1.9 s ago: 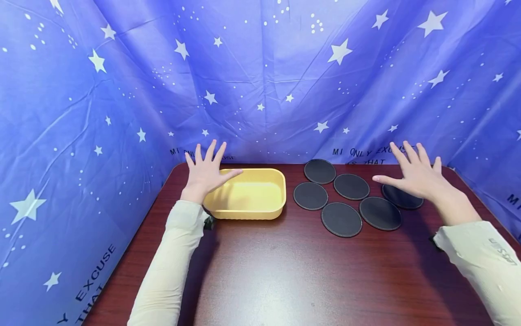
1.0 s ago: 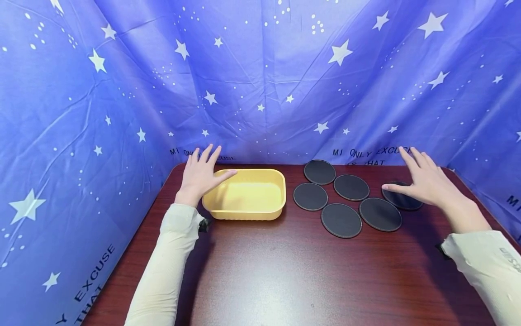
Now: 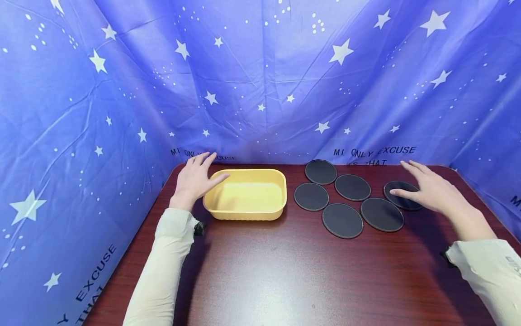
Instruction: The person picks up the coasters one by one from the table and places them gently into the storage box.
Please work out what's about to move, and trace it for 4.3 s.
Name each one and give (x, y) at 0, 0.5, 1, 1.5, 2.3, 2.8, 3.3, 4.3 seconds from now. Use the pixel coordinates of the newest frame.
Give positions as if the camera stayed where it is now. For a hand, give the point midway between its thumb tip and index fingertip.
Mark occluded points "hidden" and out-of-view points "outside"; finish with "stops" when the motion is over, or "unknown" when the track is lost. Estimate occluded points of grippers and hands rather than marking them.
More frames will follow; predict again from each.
left hand: (225, 164) (221, 167) (218, 173) (215, 180) (214, 188) (213, 192) (213, 194) (214, 196)
right hand: (402, 176) (402, 187) (405, 193) (406, 196) (410, 201) (411, 203) (419, 200) (421, 190)

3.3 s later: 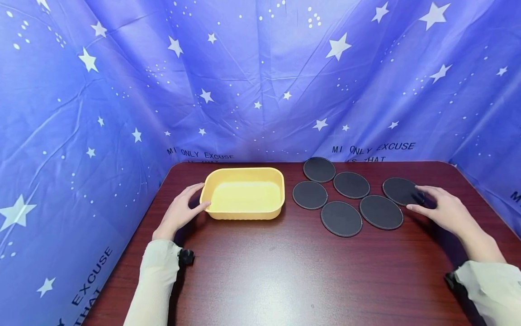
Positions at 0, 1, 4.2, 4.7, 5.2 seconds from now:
round black coaster: (403, 192) (403, 192) hidden (398, 184) (384, 181)
right hand: (418, 197) (421, 187) unknown

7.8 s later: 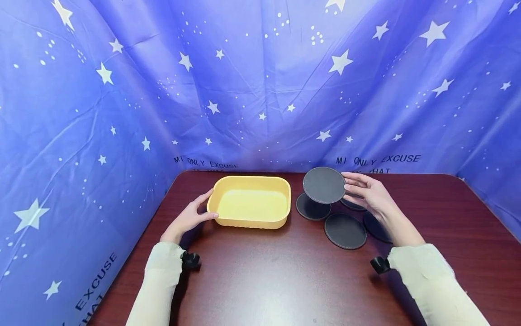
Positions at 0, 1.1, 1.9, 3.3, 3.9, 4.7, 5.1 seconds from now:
round black coaster: (324, 185) (298, 187) (274, 187) (252, 190) (246, 193) (239, 203) (239, 207)
right hand: (348, 181) (319, 183) (297, 185) (273, 187) (267, 190) (256, 199) (255, 203)

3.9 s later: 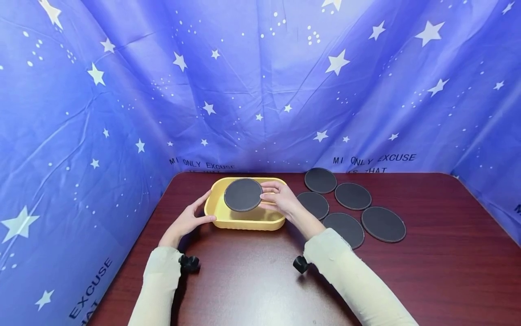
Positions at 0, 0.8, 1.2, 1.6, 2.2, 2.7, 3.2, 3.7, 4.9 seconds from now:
round black coaster: (243, 195) (236, 204) (236, 209) stops
right hand: (264, 192) (254, 200) (253, 205) (250, 207) (249, 203) (253, 199) (285, 195) (337, 192) (415, 209)

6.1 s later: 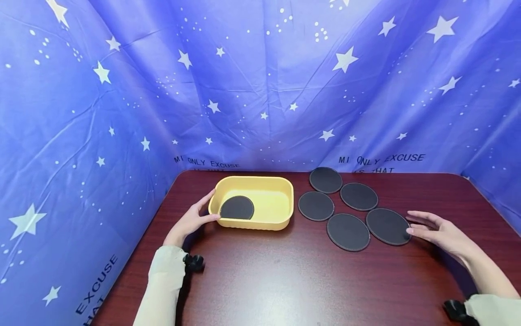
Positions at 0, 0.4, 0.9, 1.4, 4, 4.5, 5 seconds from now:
round black coaster: (389, 226) (389, 226) (389, 228) (391, 225) (384, 214) (377, 212) (362, 208)
right hand: (416, 222) (407, 226) (402, 230) (403, 225) (414, 215) (409, 211) unknown

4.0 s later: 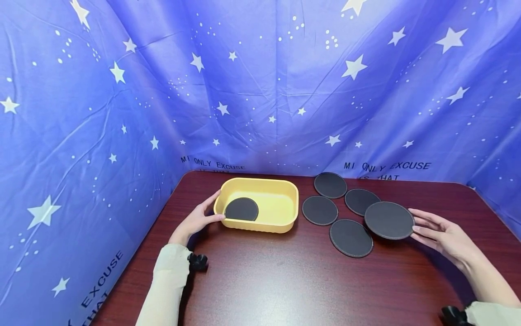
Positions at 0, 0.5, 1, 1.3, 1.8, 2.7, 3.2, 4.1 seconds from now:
round black coaster: (389, 220) (382, 217) (367, 213) (358, 211) (344, 206) (327, 202) (316, 199) (294, 199)

